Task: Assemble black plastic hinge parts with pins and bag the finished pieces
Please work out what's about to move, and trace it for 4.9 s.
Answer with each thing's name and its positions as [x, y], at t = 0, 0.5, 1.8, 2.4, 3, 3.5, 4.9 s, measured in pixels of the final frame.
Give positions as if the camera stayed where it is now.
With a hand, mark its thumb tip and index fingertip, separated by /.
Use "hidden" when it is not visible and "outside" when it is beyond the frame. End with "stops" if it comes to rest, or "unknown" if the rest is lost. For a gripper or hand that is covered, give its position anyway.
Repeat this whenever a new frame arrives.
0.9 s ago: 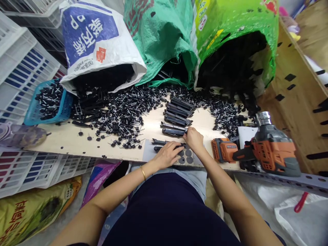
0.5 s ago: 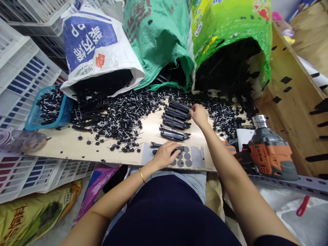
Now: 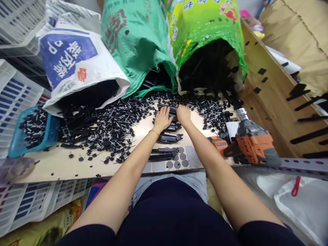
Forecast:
bunch of black plastic hinge parts: [169, 128] [168, 133] [167, 134] [166, 135] [166, 137] stops
left hand: [172, 117]/[168, 108] [173, 120]/[169, 112] [173, 119]/[169, 111] [173, 121]/[168, 112] [180, 113]/[178, 114] [181, 113]/[178, 116] unknown
right hand: [180, 109]/[179, 109] [175, 112]/[174, 111] [178, 113]/[178, 111] [178, 116]/[179, 113] [266, 169]/[265, 173] [258, 156]/[258, 155] [166, 128]/[169, 128]

